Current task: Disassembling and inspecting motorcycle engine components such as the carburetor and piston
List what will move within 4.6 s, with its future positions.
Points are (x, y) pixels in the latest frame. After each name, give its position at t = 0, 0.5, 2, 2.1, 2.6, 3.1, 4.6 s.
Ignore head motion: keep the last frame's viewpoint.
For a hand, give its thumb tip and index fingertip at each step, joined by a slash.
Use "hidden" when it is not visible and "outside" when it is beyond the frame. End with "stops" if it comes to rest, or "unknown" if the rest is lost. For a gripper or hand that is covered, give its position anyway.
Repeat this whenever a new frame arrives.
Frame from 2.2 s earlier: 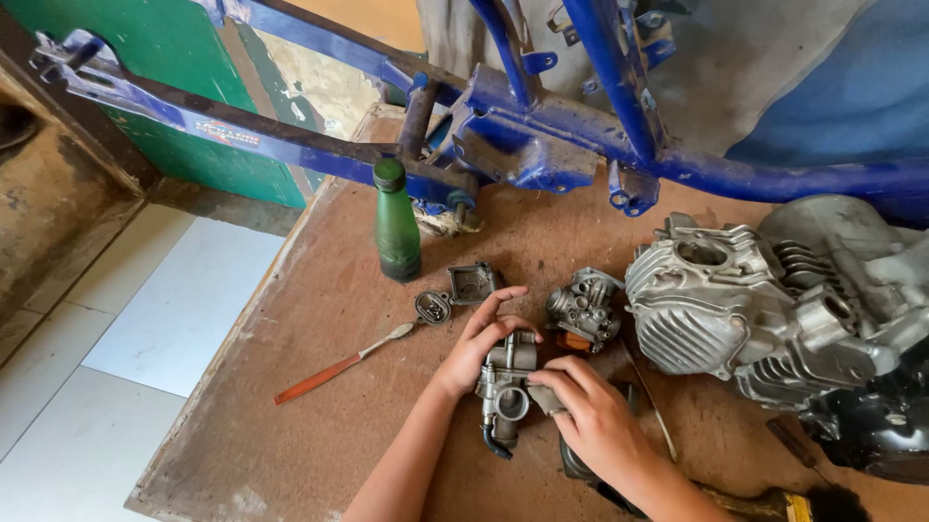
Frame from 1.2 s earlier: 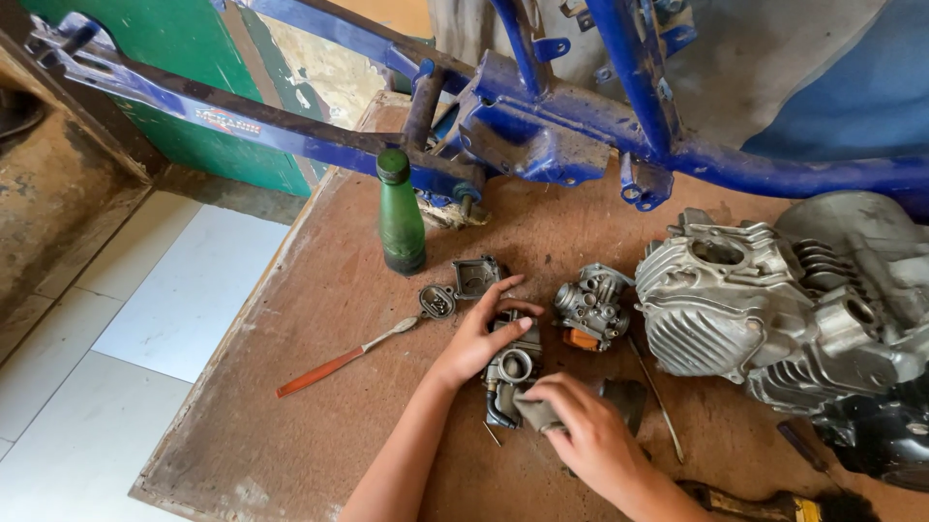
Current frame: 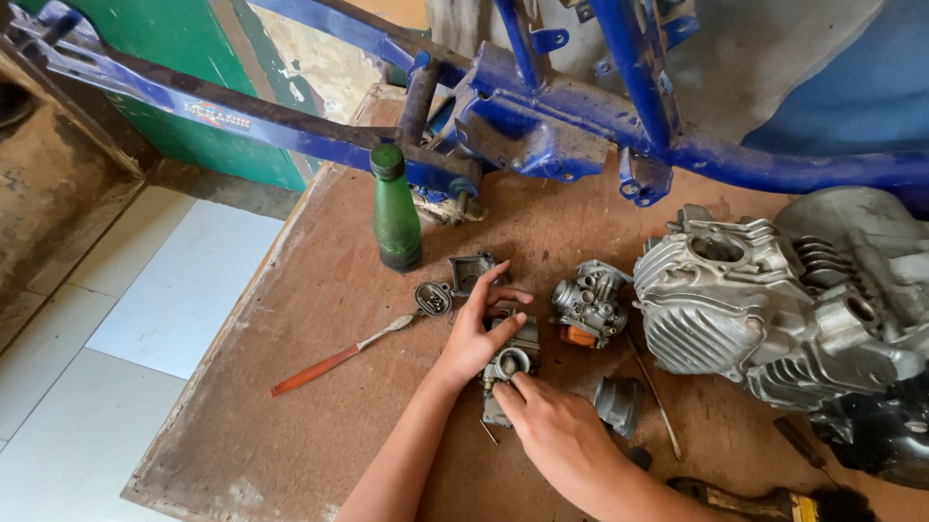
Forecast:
gray-brown abrasive cloth: (501, 403) (519, 417) (554, 369) (561, 373) (543, 347) (549, 363) (555, 379)
right hand: (519, 411)/(505, 391) (540, 433)/(514, 401) (563, 372)/(545, 354) (551, 382)/(553, 362) (535, 350)/(528, 336) (561, 364)/(539, 348) (564, 381)/(553, 363)

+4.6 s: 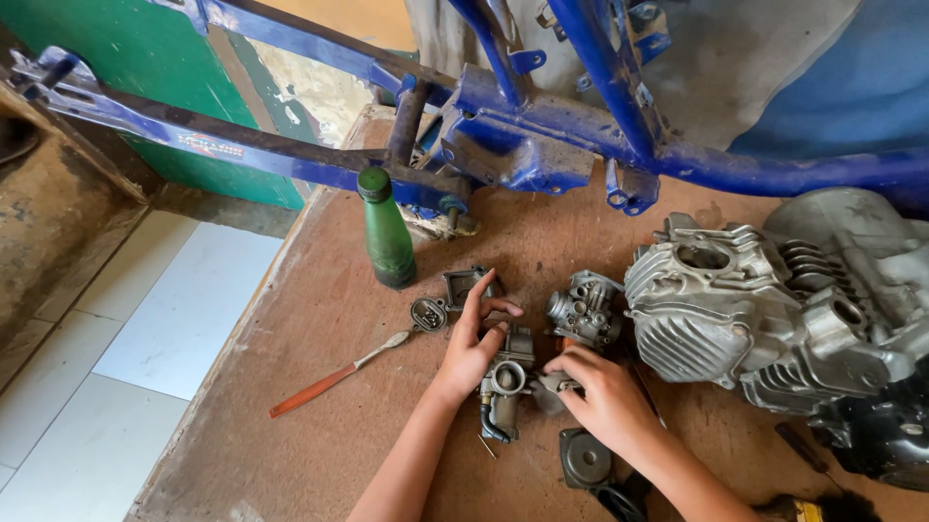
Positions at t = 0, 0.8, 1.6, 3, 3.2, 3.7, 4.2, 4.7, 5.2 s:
silver carburetor body with black hose: (507, 377) (509, 379) (523, 376) (523, 381) (523, 381) (520, 388) (517, 391) (518, 393) (525, 393)
gray-brown abrasive cloth: (553, 390) (552, 377) (539, 402) (556, 406) (547, 408) (558, 383) (529, 384) (536, 375) (559, 370)
round gray screw cap: (501, 434) (508, 435) (532, 433) (534, 433) (533, 435) stops
left hand: (499, 330)/(494, 275) (494, 335)/(495, 279) (520, 335)/(531, 303) (522, 342)/(526, 296) (522, 340)/(527, 296) (507, 316)/(525, 295) (507, 316)/(529, 300) (504, 315)/(525, 296) (514, 321)/(525, 299)
right hand: (562, 391)/(551, 374) (539, 386)/(540, 364) (548, 423)/(549, 405) (577, 405)/(550, 379) (563, 416)/(548, 380) (583, 399)/(551, 358) (548, 399)/(521, 365) (559, 377)/(525, 344) (568, 383)/(548, 349)

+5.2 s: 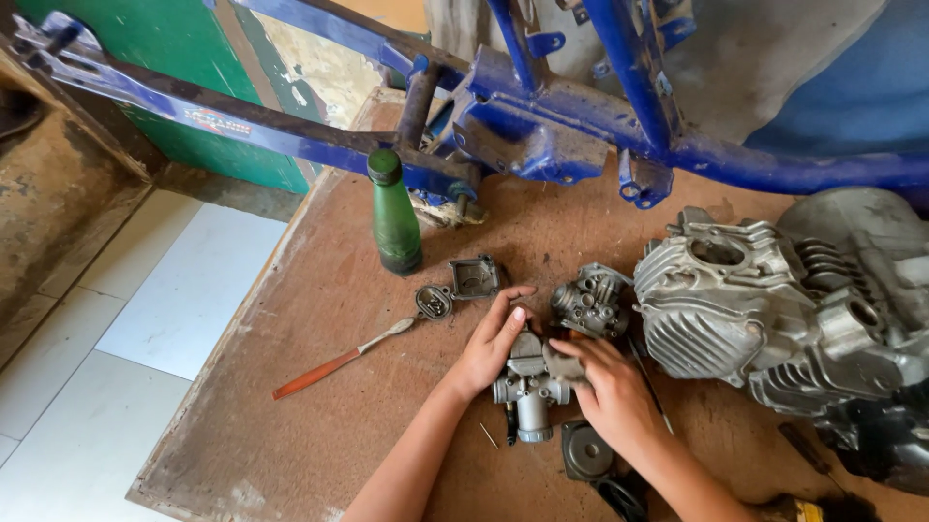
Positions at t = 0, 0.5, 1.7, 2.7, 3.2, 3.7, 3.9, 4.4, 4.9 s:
silver carburetor body with black hose: (528, 384) (527, 384) (525, 387) (501, 379) (497, 379) (498, 378) (499, 373) (510, 381) (514, 385)
gray-brown abrasive cloth: (563, 362) (579, 381) (574, 364) (548, 338) (547, 369) (522, 380) (527, 409) (554, 456) (546, 420)
round gray screw cap: (534, 434) (528, 438) (524, 436) (490, 434) (488, 433) (499, 431) (500, 433) (507, 434) (513, 436)
left hand: (521, 312)/(532, 291) (532, 323)/(538, 295) (534, 329)/(539, 295) (499, 331)/(531, 295) (493, 318)/(518, 282) (494, 316)/(513, 279) (498, 319)/(516, 279) (500, 320)/(518, 281) (512, 325)/(527, 289)
right hand: (572, 376)/(553, 342) (581, 399)/(569, 360) (583, 385)/(573, 364) (548, 346)/(532, 327) (566, 382)/(533, 354) (550, 370)/(505, 357) (525, 415)/(500, 398) (577, 446)/(552, 437) (572, 448)/(550, 413)

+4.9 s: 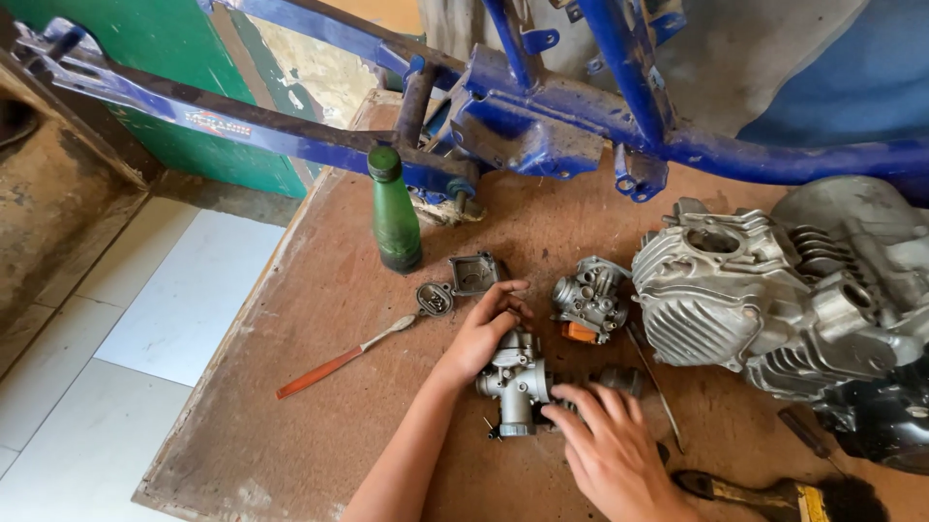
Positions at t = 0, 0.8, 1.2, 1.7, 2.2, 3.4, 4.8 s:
silver carburetor body with black hose: (515, 378) (525, 345) (523, 323) (516, 325) (519, 330) (526, 335) (536, 343)
round gray screw cap: (515, 429) (538, 379) (536, 319) (529, 328) (531, 333) (539, 337) (544, 347)
left hand: (512, 320)/(526, 285) (502, 295)/(532, 289) (541, 360)/(514, 278) (545, 340)/(520, 297) (533, 342)/(521, 313) (547, 348)/(537, 320) (548, 367)/(542, 329)
right hand: (573, 439)/(551, 405) (537, 387)/(530, 352) (530, 345)/(534, 293) (507, 348)/(531, 307) (509, 353)/(527, 311) (510, 358)/(547, 311) (524, 367)/(551, 323)

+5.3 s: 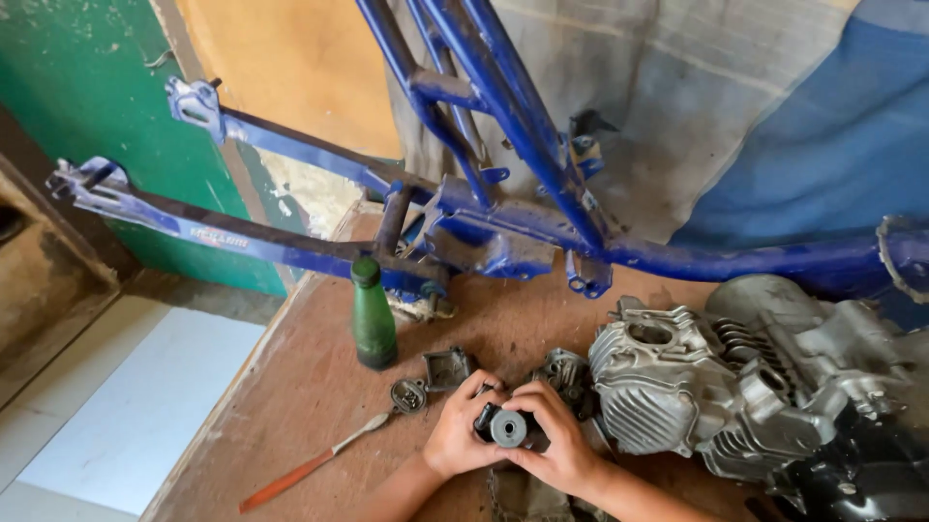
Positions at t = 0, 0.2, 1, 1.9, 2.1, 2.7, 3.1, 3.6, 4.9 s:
right hand: (503, 450)/(507, 408) (503, 452)/(499, 414) (504, 450)/(497, 412) (508, 446)/(504, 408) (500, 460)/(509, 401) (521, 452)/(510, 419) (504, 460)/(519, 411) (504, 458)/(511, 402) (523, 449)/(508, 405)

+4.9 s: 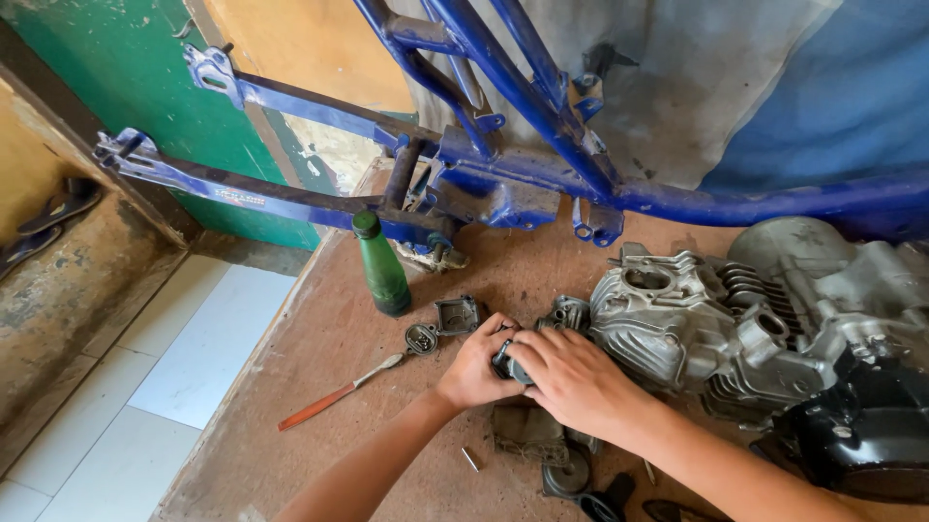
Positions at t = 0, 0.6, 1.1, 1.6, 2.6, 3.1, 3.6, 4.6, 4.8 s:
round gray screw cap: (521, 370) (521, 378) (540, 363) (502, 445) (474, 424) stops
wire coil spring: hidden hidden (527, 371) (528, 368) (528, 367) (527, 372) (491, 427) hidden hidden
right hand: (532, 384)/(516, 343) (536, 375)/(517, 355) (553, 377)/(538, 336) (522, 460)/(493, 422) (495, 437)/(484, 423) (528, 385)/(523, 363) (504, 475)/(492, 463) (475, 463)/(468, 455) (481, 465)/(470, 454)

